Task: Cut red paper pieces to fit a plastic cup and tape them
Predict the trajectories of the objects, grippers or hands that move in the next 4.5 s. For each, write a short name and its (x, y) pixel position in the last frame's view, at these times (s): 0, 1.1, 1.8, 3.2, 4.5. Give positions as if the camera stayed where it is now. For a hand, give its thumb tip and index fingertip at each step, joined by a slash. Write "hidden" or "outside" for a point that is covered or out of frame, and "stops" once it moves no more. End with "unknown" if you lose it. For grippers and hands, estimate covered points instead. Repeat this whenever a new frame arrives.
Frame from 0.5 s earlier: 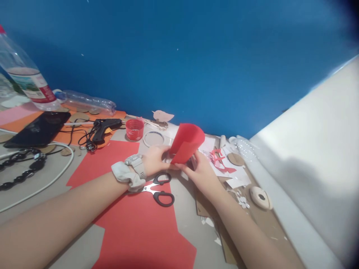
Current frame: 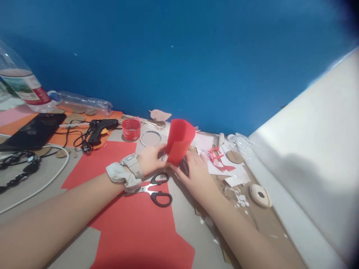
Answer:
red paper sheet: (179, 140) (183, 145) (182, 147) (198, 150) (194, 138)
clear plastic cup: (174, 160) (175, 160) (174, 160) (174, 154) (171, 149)
left hand: (174, 162)/(176, 150) (174, 163)/(174, 154) (176, 166)/(174, 153) (172, 160)/(176, 139) (176, 151)/(176, 141)
right hand: (174, 164)/(175, 155) (174, 166)/(180, 159) (176, 166)/(180, 157) (182, 165)/(184, 154) (197, 148)/(192, 145)

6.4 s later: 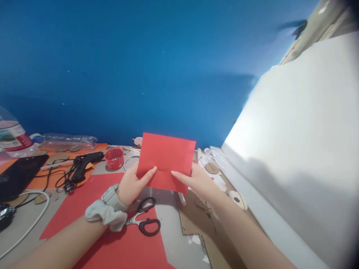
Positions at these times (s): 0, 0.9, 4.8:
red paper sheet: (166, 162) (171, 144) (194, 183)
right hand: (175, 169)/(171, 162) (183, 161)/(175, 149) (198, 161)/(189, 157)

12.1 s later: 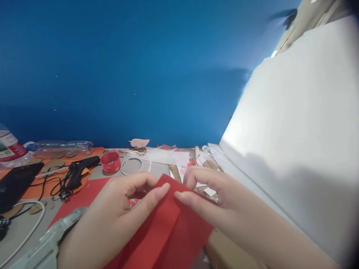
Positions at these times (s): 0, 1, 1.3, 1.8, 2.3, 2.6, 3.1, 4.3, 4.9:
red paper sheet: (167, 224) (169, 187) (172, 182) (176, 177) (182, 168) (177, 187) (179, 208) (195, 185) (167, 221)
left hand: (164, 189)/(165, 199) (155, 175)/(151, 183) (153, 173)/(152, 179) (151, 171)/(141, 183) (145, 167)/(144, 158) (165, 182)/(167, 188) (169, 190)/(174, 197) (150, 165)/(154, 172) (167, 191)/(162, 201)
right hand: (181, 187)/(196, 207) (182, 160)/(189, 171) (185, 158)/(192, 168) (191, 154)/(197, 164) (199, 148)/(201, 158) (193, 156)/(189, 164) (186, 173)/(188, 183) (205, 150)/(208, 161) (181, 185)/(174, 191)

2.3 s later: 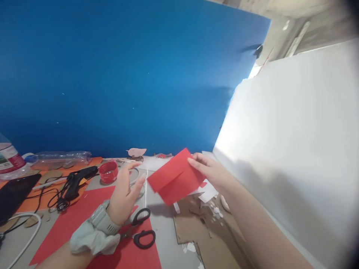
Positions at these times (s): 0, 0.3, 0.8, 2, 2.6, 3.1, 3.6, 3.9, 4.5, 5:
red paper sheet: (176, 176) (172, 194) (174, 213) (188, 192) (163, 227) (163, 217) (163, 223) (169, 223) (169, 221) (170, 217)
left hand: (143, 176)/(142, 167) (161, 189)/(163, 195) (164, 197)/(169, 204) (148, 174)/(151, 181) (163, 198)/(158, 208) (160, 195)/(161, 205) (161, 196)/(164, 205) (161, 194)/(161, 207) (163, 193)/(162, 206) (161, 193)/(165, 201)
right hand: (191, 157)/(194, 166) (185, 165)/(182, 172) (179, 180)/(181, 190) (195, 160)/(199, 169) (175, 192)/(169, 198) (180, 183)/(177, 192) (179, 192)/(173, 197) (184, 180)/(183, 190) (195, 168)/(189, 171) (184, 184)/(180, 197)

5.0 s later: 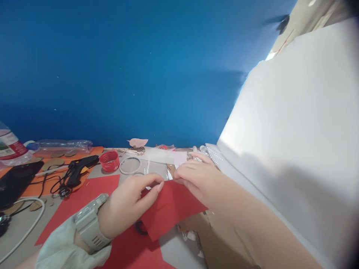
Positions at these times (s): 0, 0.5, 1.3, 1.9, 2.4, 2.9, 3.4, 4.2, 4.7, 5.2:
red paper sheet: (171, 207) (179, 193) (162, 216) (154, 210) (155, 206) (156, 203) (160, 211) (175, 173) (170, 179) (162, 218)
left hand: (162, 183)/(166, 191) (155, 181)/(159, 189) (163, 188)/(164, 191) (155, 182)/(156, 187) (153, 183)/(150, 192) (154, 180)/(150, 190) (159, 182)/(158, 189) (136, 149)/(137, 156) (155, 176)/(144, 158) (156, 218)/(159, 208)
right hand: (187, 174)/(181, 188) (195, 164)/(190, 178) (180, 188)/(168, 192) (171, 180)/(169, 186) (176, 178)/(173, 184) (185, 166)/(182, 172) (175, 169)/(173, 182) (193, 150)/(194, 161) (196, 155)/(190, 165) (167, 219)/(169, 188)

